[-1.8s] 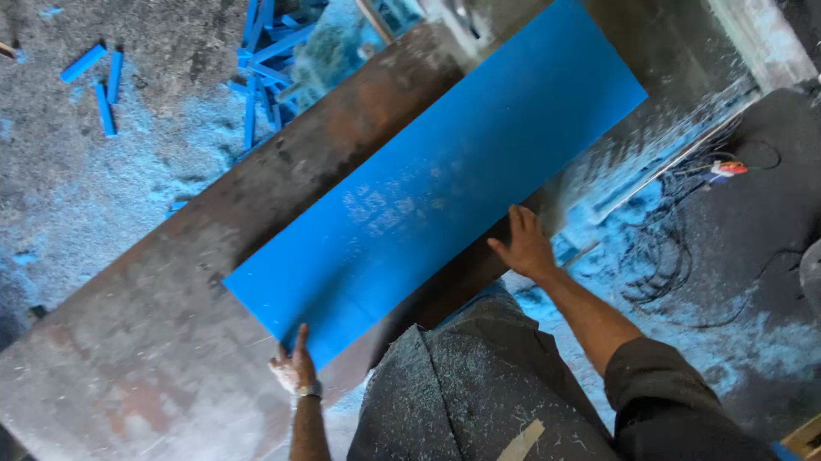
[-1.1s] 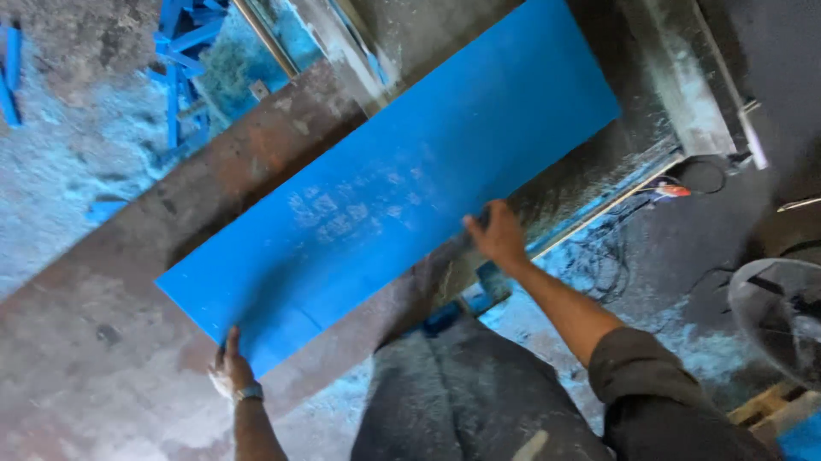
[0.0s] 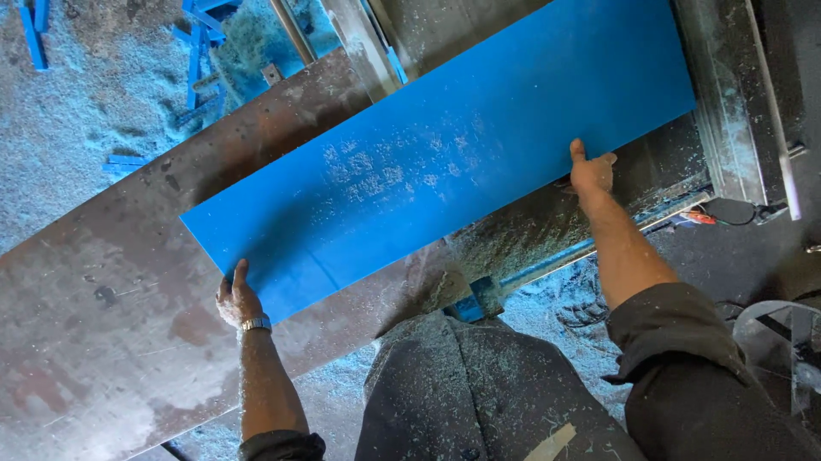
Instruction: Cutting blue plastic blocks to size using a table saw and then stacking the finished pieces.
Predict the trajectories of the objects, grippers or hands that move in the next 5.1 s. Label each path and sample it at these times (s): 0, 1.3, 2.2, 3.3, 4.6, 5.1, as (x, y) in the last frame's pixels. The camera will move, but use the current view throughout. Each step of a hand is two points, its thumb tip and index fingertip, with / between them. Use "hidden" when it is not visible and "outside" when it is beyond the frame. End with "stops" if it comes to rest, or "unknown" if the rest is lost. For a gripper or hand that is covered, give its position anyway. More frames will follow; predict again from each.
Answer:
long blue plastic board: (443, 154) (455, 187) (470, 321) (433, 217) (447, 158) (449, 156)
left hand: (243, 262)/(235, 270) (267, 322)/(280, 332) (237, 416)/(236, 393) (170, 325)/(186, 313) (249, 269)/(240, 281) (250, 265)/(242, 271)
right hand: (573, 141)/(609, 154) (578, 166)/(571, 171) (625, 290)/(637, 283) (522, 86)/(536, 93) (571, 164)/(577, 172) (571, 161)/(575, 166)

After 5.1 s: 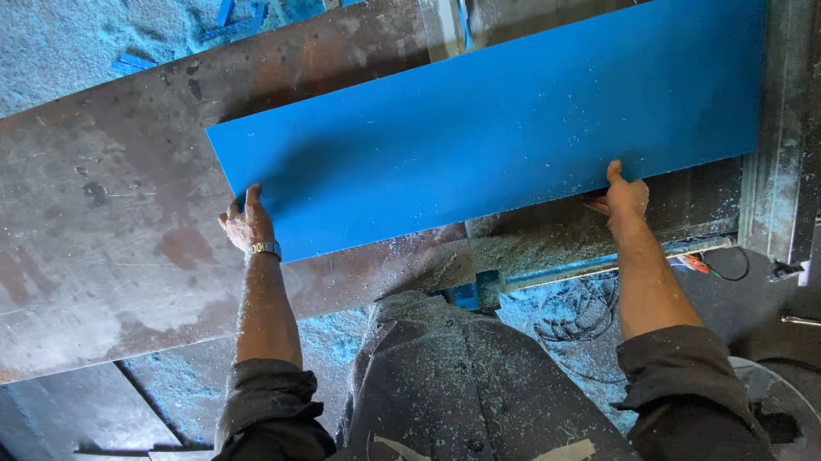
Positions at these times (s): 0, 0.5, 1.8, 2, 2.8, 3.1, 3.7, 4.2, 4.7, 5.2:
long blue plastic board: (494, 125) (491, 126) (490, 127) (490, 125) (490, 127) (490, 128) (480, 126) (476, 123) (489, 125) (488, 127)
left hand: (258, 187)/(246, 194) (347, 215)/(285, 179) (379, 246)/(342, 181) (379, 245)/(343, 180) stops
right hand: (614, 162)/(614, 170) (585, 181)/(630, 162) (577, 192)/(608, 133) (577, 193)/(608, 134) (575, 191)/(609, 132) (575, 190)/(609, 131) (580, 186)/(611, 131) (583, 183)/(609, 129) stops

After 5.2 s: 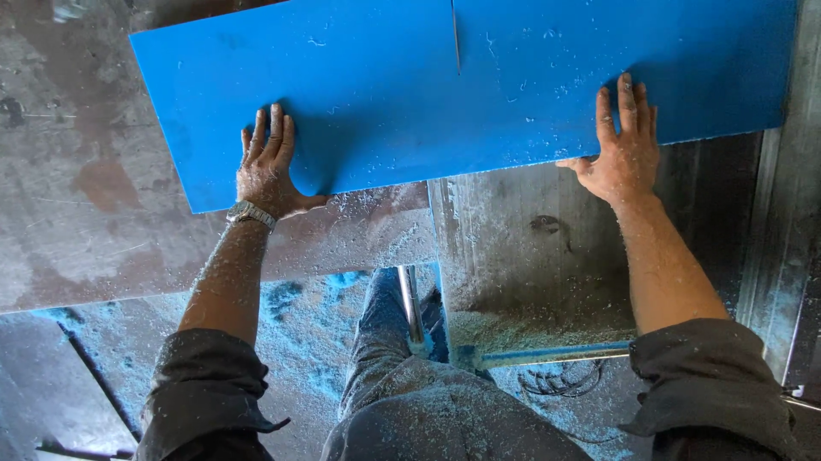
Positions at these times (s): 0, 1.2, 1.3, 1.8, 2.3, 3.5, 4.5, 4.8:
long blue plastic board: (459, 77) (461, 99) (461, 101) (461, 109) hidden hidden hidden hidden
blue plastic block with white markings: hidden hidden hidden hidden (318, 127) (267, 82) (335, 328) (381, 404)
left hand: (325, 204)/(287, 115) (325, 203)/(284, 113) (325, 202)/(284, 113) (327, 203)/(286, 111) (321, 201)/(279, 105) (274, 22)/outside (306, 339)/(293, 321) (390, 406)/(431, 382)
right hand: (564, 161)/(607, 88) (564, 155)/(607, 89) (562, 155)/(608, 88) (568, 153)/(609, 87) (580, 147)/(612, 89) (495, 350)/(517, 328) (351, 425)/(373, 398) outside

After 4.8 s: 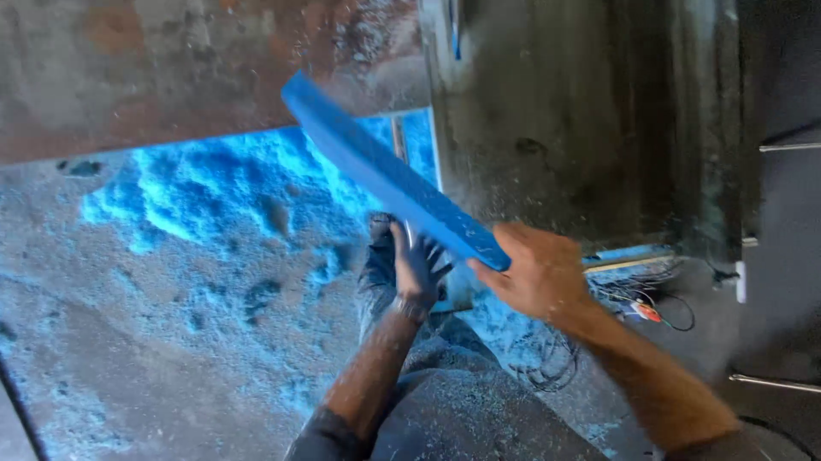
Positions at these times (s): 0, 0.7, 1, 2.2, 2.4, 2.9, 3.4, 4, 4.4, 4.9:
blue plastic block with white markings: (391, 177) (576, 221) (594, 163) (580, 103) (588, 95) (580, 103) (583, 96) (584, 88) (580, 87) (575, 84)
left hand: (392, 229)/(429, 224) (461, 248)/(462, 245) (487, 208)/(476, 201) (504, 179)/(466, 171) (541, 180)/(509, 140) (582, 178)/(585, 114) (589, 184)/(582, 112) (587, 174)/(582, 103) (588, 175)/(579, 101) (579, 168)/(577, 98)
right hand: (472, 265)/(501, 252) (616, 276)/(607, 246) (631, 226)/(624, 189) (614, 169)/(609, 193) (608, 189)/(622, 179) (590, 182)/(596, 125) (589, 177)/(596, 120) (589, 167)/(599, 108) stops

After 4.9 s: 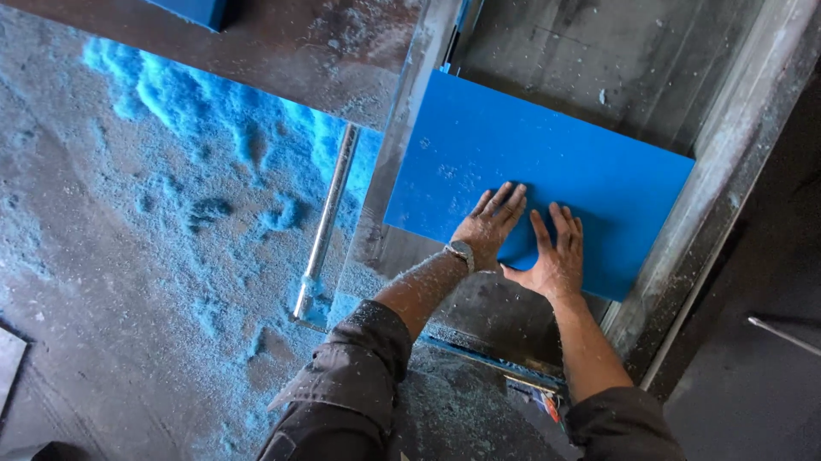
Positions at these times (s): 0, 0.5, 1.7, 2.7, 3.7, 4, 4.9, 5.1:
blue plastic block with white markings: (532, 181) (537, 174) (544, 146) (569, 112) (574, 80) (595, 72) outside outside
left hand: (495, 265)/(524, 197) (500, 257)/(529, 188) (514, 223)/(542, 154) (534, 192)/(565, 110) (551, 140)/(585, 55) (556, 131)/(592, 43) (590, 45)/outside (619, 2)/outside
right hand: (505, 266)/(532, 215) (507, 258)/(537, 204) (522, 225)/(554, 169) (538, 194)/(572, 126) (557, 151)/(596, 74) (564, 137)/(602, 65) (602, 51)/outside (619, 11)/outside

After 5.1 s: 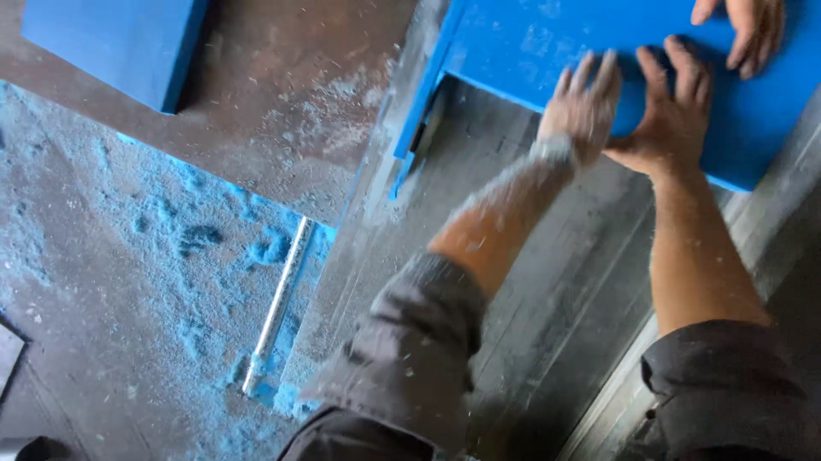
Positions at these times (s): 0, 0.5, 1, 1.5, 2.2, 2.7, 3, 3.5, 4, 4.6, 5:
blue plastic block with white markings: (641, 54) outside outside outside outside outside outside outside outside stops
plain blue plastic block: (115, 41) (115, 41) (115, 41) (115, 41) (115, 41) (115, 41) (115, 41) (115, 41) outside outside outside
left hand: (597, 124)/(615, 74) outside/(441, 437) outside outside (13, 158)/(32, 165) outside outside outside (28, 42)/(38, 12) outside outside
right hand: (594, 137)/(647, 57) (591, 243)/(624, 223) (444, 353)/(474, 343) (187, 314)/(195, 295) (189, 151)/(207, 159) (152, 48)/(183, 54) (103, 60)/(135, 55) outside/(10, 80) (195, 98)/(226, 124) outside/(31, 104) outside

